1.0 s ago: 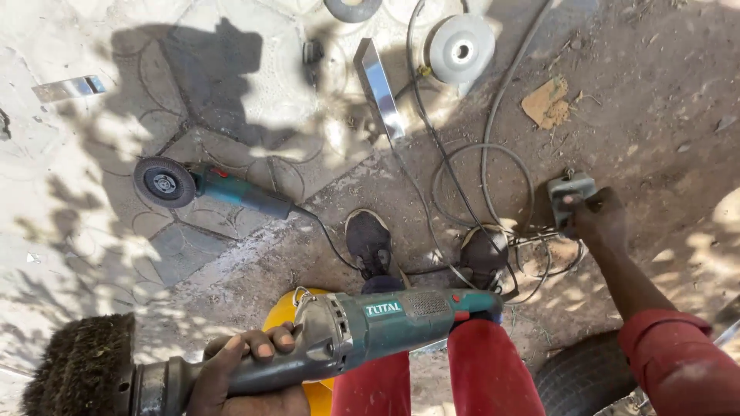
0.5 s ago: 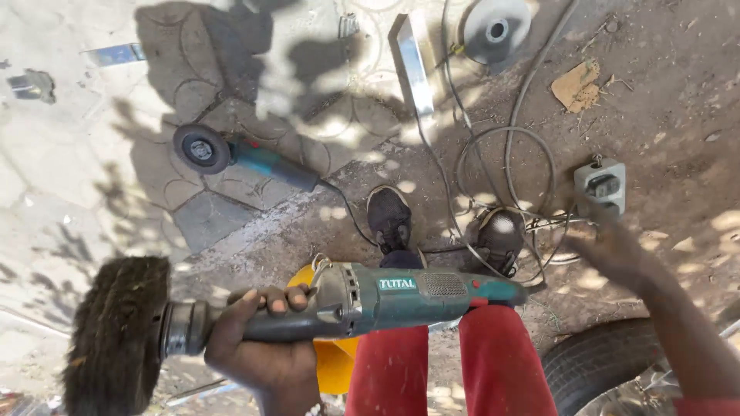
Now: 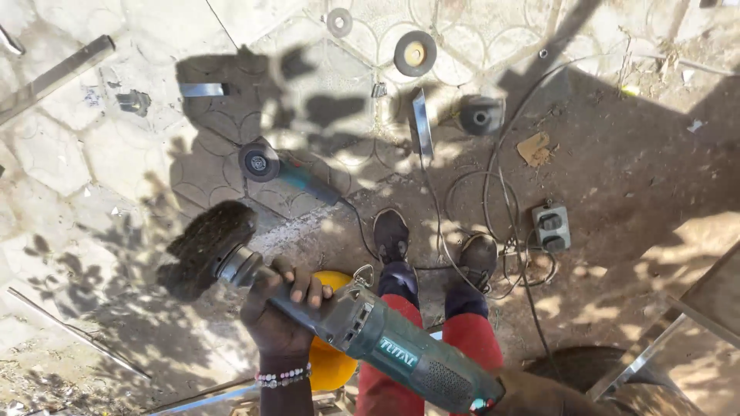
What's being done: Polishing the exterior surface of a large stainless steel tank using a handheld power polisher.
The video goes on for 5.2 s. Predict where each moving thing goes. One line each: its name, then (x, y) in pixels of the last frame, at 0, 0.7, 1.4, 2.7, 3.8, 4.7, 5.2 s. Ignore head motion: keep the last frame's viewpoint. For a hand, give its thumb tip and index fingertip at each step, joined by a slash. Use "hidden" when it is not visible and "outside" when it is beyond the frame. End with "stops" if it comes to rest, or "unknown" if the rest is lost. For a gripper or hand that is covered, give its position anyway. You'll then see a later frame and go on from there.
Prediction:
teal power polisher with dark buffing wheel: (341, 318) (291, 360) (322, 320) (386, 285) (385, 288) (361, 288) (366, 287)
black power plug: (550, 220) (550, 220) (550, 220) (550, 220) (550, 220) (558, 250) (554, 239)
black power plug: (554, 244) (554, 244) (554, 244) (548, 244) (539, 228) (530, 194) (530, 194)
left hand: (276, 277)/(288, 283) (234, 311)/(222, 320) (276, 281)/(268, 278) (357, 268)/(350, 275) (359, 275)/(351, 278) (332, 274)/(323, 276) (337, 273)/(327, 278)
right hand: outside/(451, 399) outside outside/(465, 401) (551, 234)/(559, 243) (527, 225)/(547, 222) (572, 243)/(580, 244) (549, 237)/(562, 244)

